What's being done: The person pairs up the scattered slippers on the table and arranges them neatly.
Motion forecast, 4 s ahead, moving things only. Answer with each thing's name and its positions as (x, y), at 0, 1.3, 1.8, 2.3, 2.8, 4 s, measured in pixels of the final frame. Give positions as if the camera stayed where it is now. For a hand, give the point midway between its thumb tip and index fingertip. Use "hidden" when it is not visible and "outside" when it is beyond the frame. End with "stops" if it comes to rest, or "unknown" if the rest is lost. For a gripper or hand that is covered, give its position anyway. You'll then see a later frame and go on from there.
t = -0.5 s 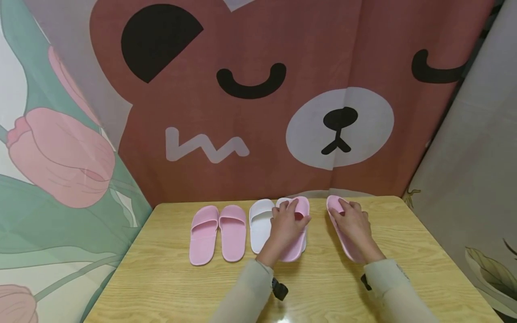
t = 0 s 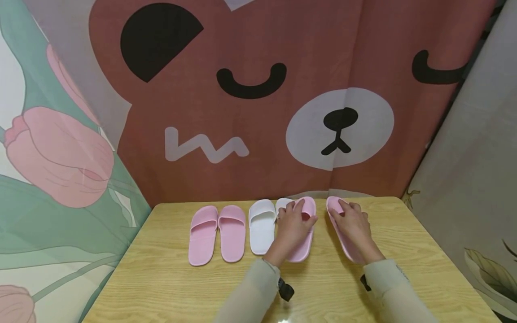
pink slipper: (302, 230) (319, 229) (323, 230) stops
pink slipper: (345, 230) (353, 229) (356, 230) (357, 231) (355, 230) (352, 230)
left hand: (312, 208) (329, 207) (332, 210) stops
right hand: (339, 204) (349, 204) (351, 206) (351, 208) (350, 208) (345, 208)

